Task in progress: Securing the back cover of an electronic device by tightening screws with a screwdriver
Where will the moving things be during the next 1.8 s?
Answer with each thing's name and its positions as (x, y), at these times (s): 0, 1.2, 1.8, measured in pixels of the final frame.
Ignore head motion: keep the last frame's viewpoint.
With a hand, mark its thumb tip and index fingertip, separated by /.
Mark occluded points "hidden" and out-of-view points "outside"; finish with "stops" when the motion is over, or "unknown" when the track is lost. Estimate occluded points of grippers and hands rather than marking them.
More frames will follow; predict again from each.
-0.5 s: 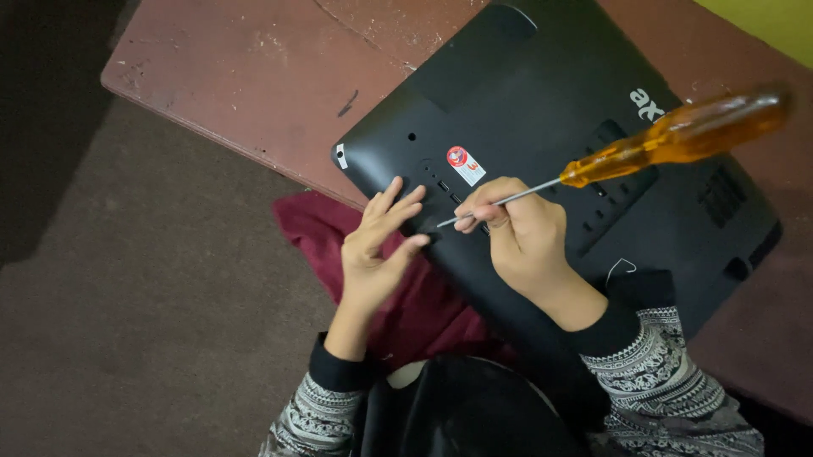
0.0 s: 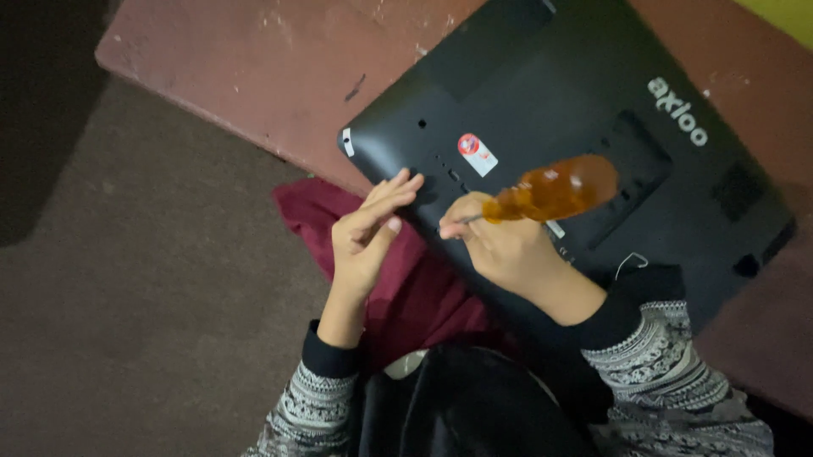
orange-handled screwdriver: (533, 198) (514, 230) (507, 230)
left hand: (402, 218)/(415, 196) (448, 236)/(445, 231) (430, 234)/(457, 228)
right hand: (435, 221)/(445, 228) (438, 240)/(453, 232) (454, 246)/(437, 234)

